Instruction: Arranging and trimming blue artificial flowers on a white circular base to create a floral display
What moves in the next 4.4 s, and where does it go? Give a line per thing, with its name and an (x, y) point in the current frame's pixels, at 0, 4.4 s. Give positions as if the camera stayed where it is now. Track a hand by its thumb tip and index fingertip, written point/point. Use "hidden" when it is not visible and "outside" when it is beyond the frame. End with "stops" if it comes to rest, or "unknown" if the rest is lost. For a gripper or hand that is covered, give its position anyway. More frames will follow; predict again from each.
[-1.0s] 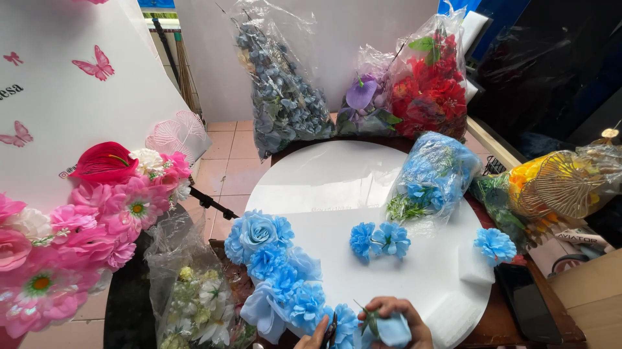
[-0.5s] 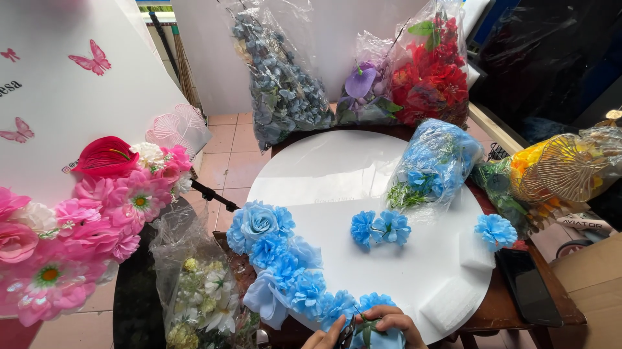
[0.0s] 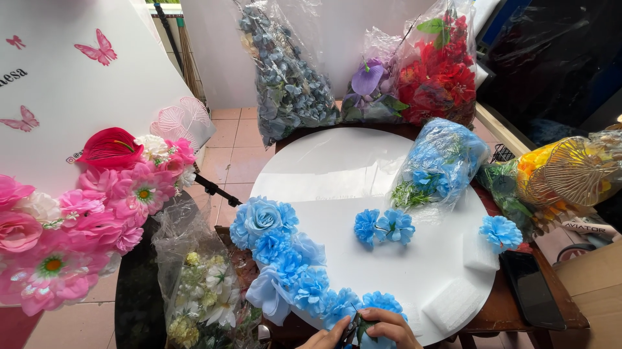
pale blue artificial rose: (377, 341) (337, 262)
right hand: (368, 347)/(368, 332) (333, 269)/(352, 265)

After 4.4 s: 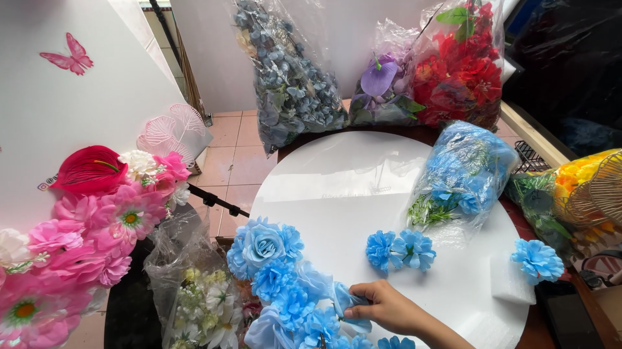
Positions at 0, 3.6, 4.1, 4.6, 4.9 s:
pale blue artificial rose: (348, 305) (345, 312) (344, 313) stops
right hand: (343, 314)/(366, 311) (352, 305)/(352, 306) (351, 305)/(346, 296) (343, 321)/(341, 301) (341, 326)/(334, 299)

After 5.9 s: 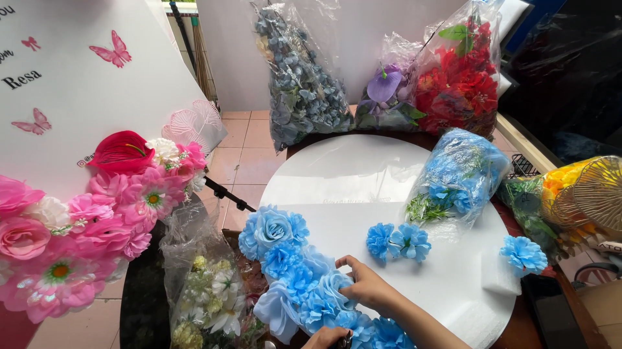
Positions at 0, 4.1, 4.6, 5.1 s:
blue-handled cutting pliers: (347, 340) hidden hidden outside
right hand: (343, 295)/(334, 272) (329, 290)/(329, 270) (370, 257)/(365, 245) (411, 255)/(408, 236)

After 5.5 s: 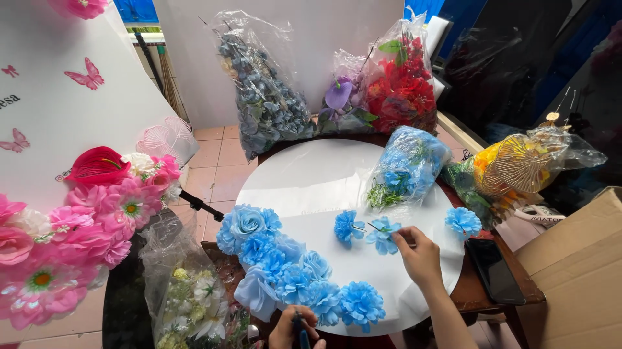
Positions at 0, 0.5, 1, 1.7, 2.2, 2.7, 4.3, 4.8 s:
blue-handled cutting pliers: (302, 333) (340, 333) (346, 335) (347, 341) (350, 338) hidden hidden hidden
blue artificial carnation with wire stem: (385, 235) (354, 334) (360, 342) (357, 345) (362, 334) (364, 322) (357, 330) (353, 336)
left hand: (327, 333)/(314, 316) (348, 341)/(354, 325) (341, 340)/(358, 328) outside/(354, 324) outside/(353, 321) unknown
right hand: (395, 234)/(394, 239) (356, 319)/(360, 315) (352, 329)/(350, 327) (351, 343)/(353, 333) (357, 339)/(350, 316) (354, 335)/(355, 307) (378, 338)/(380, 323) (352, 338)/(354, 319)

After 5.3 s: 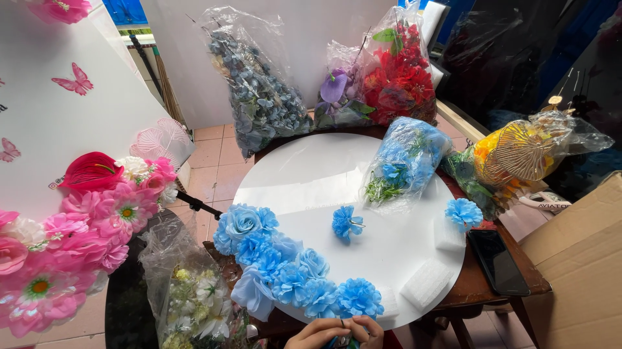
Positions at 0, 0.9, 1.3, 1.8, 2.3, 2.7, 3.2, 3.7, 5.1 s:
blue artificial carnation with wire stem: (344, 342) (354, 342) (353, 345) (351, 342) (342, 347) (344, 347) (346, 344) (348, 346) (360, 342)
left hand: (340, 340)/(352, 333) (338, 342)/(336, 299) (341, 345)/(341, 302) outside/(341, 304) (337, 345)/(327, 310) (338, 341)/(333, 317) (339, 341)/(336, 320) (344, 342)/(337, 322) outside/(330, 309)
right hand: (348, 327)/(349, 321) (335, 345)/(352, 309) (336, 348)/(351, 316) (341, 346)/(352, 314) (334, 348)/(346, 319) (337, 346)/(346, 315) (338, 343)/(348, 316) (339, 345)/(348, 318) (346, 346)/(363, 310)

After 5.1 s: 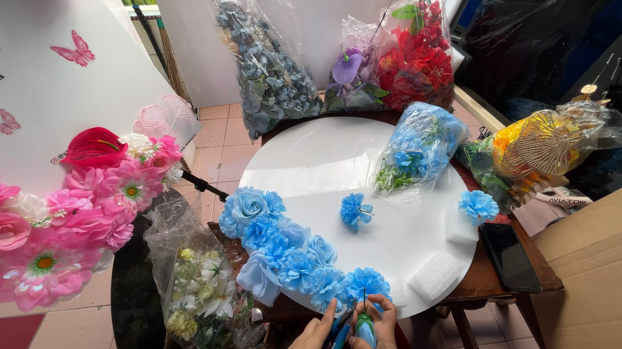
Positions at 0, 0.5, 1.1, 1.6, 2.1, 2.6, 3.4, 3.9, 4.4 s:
left hand: (344, 347)/(336, 298) (347, 343)/(346, 301) (337, 329)/(342, 296) (340, 332)/(342, 296) (343, 335)/(341, 305) (352, 338)/(342, 310) (333, 328)/(334, 295) (337, 338)/(339, 305) (331, 343)/(340, 308)
right hand: (350, 334)/(369, 300) (353, 334)/(366, 300) (354, 336)/(366, 298) (357, 332)/(372, 299) (366, 316)/(365, 300) (363, 316)/(359, 301) (351, 337)/(354, 295) (343, 333)/(356, 294) (339, 334)/(354, 295)

